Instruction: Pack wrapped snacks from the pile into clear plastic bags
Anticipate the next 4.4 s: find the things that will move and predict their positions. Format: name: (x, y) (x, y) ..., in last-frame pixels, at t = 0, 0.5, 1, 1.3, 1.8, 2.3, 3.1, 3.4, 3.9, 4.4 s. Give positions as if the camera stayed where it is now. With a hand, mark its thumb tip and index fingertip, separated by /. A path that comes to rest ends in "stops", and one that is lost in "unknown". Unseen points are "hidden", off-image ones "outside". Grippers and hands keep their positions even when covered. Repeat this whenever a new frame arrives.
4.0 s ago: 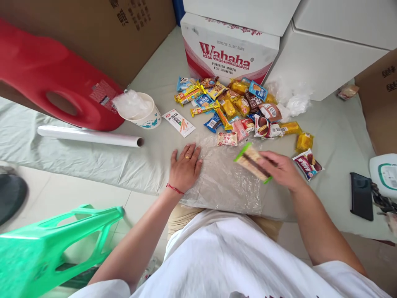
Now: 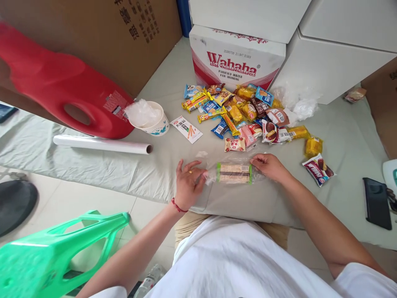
clear plastic wrap sheet: (231, 172) (230, 168) (238, 169) (237, 170) (238, 171) (232, 171) (230, 172) (232, 174) (248, 175) (242, 174)
left hand: (205, 173)/(208, 172) (171, 162)/(167, 158) (228, 170)/(233, 163) (222, 166)/(227, 161) (221, 169)/(228, 163) (210, 165)/(209, 139) (203, 164)/(200, 158) (212, 173)/(202, 173) (232, 172)/(234, 169) (238, 173)/(228, 167)
right hand: (250, 160)/(253, 167) (258, 162)/(257, 163) (261, 160)/(260, 161) (241, 150)/(240, 140) (236, 149)/(233, 151) (235, 181)/(220, 177) (234, 184)/(222, 180) (233, 185)/(225, 182) (264, 165)/(259, 160) (255, 177)/(255, 179)

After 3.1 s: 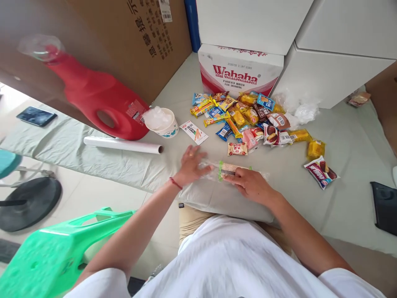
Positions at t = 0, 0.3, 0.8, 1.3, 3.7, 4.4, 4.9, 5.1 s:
green-edged wafer snack packet: (232, 171) (233, 172) (242, 174) (241, 170) (356, 103) stops
clear plastic wrap sheet: (232, 171) (233, 173) (249, 175) (244, 173) (356, 103) stops
crinkled clear plastic sheet: hidden hidden hidden hidden (289, 122) (270, 133) (244, 146) (242, 152)
left hand: (207, 164)/(205, 158) (215, 171)/(206, 171) (234, 171)/(236, 170) (240, 172)/(230, 167) unknown
right hand: (235, 183)/(224, 179) (234, 183)/(227, 181) (264, 165)/(260, 161) (257, 178)/(257, 179) (318, 115)/(321, 120) (273, 137)/(274, 139) (243, 151)/(241, 147) (255, 148)/(256, 150)

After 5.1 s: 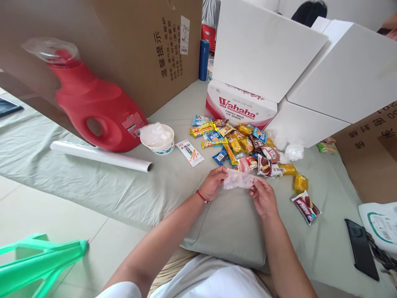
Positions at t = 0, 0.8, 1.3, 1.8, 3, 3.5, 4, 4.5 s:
crinkled clear plastic sheet: (239, 180) (235, 184) (240, 190) (237, 187) (234, 187) (230, 182) (238, 200) (237, 206)
left hand: (233, 174)/(228, 176) (236, 176)/(231, 178) (231, 170)/(226, 174) (233, 170)/(228, 174) (224, 169)/(218, 162) (251, 194)/(242, 195) (226, 205)/(233, 201) (225, 197)/(221, 198)
right hand: (253, 179)/(253, 180) (241, 188)/(236, 185) (259, 197)/(257, 199) (262, 186)/(261, 184) (253, 192)/(254, 195) (243, 208)/(237, 208) (269, 197)/(258, 193) (266, 203)/(261, 200)

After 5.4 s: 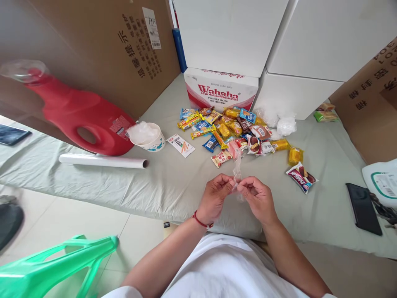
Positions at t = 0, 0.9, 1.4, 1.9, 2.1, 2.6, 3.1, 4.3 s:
crinkled clear plastic sheet: (237, 171) (236, 188) (236, 192) (229, 186) (229, 184) (231, 187) (221, 188) (228, 195)
left hand: (237, 182)/(234, 185) (234, 187)/(229, 184) (231, 183)/(228, 184) (213, 171)/(212, 178) (198, 168)/(197, 174) (195, 168)/(195, 173) (195, 170)/(199, 172) (197, 180)/(200, 186)
right hand: (239, 186)/(239, 188) (235, 188)/(233, 188) (235, 185)/(236, 184) (245, 178)/(244, 178) (257, 176)/(257, 176) (266, 178)/(266, 177) (217, 165)/(215, 164) (228, 163)/(232, 167)

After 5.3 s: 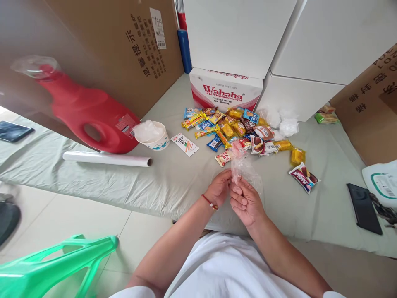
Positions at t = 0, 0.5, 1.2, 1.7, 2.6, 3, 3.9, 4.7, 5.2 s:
crinkled clear plastic sheet: (244, 169) (240, 180) (234, 166) (238, 170) (230, 166) (235, 180) (234, 189) (242, 209) (245, 212)
left hand: (238, 171)/(235, 176) (227, 168)/(222, 175) (215, 169)/(213, 176) (234, 179)/(232, 179) (211, 157)/(211, 170) (219, 160)/(212, 171) (218, 187)/(210, 172) (219, 197)/(215, 192) (234, 186)/(235, 182)
right hand: (237, 178)/(237, 183) (259, 180)/(260, 184) (260, 185)/(248, 173) (237, 177)/(239, 180) (240, 175)/(242, 178) (258, 172)/(260, 175) (255, 185)/(257, 189) (273, 203)/(267, 199) (246, 193)/(240, 192)

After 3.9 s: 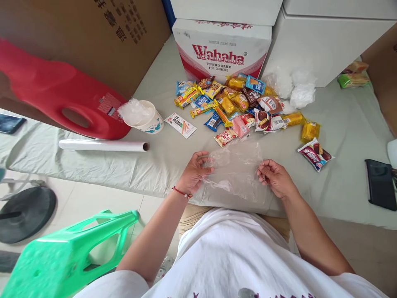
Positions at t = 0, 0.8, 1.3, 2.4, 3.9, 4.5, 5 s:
crinkled clear plastic sheet: (236, 170) (244, 190) (247, 191) (228, 179) (227, 177) (232, 174) (232, 174)
left hand: (217, 169)/(208, 154) (219, 179)/(215, 174) (236, 167)/(237, 163) (180, 172)/(177, 178) (188, 165)/(190, 158) (219, 169)/(222, 153) unknown
right hand: (258, 165)/(261, 169) (277, 183)/(271, 179) (249, 174)/(243, 173) (247, 163)/(241, 162) (246, 171)/(242, 155) (259, 150)/(253, 149) (272, 112)/(268, 112)

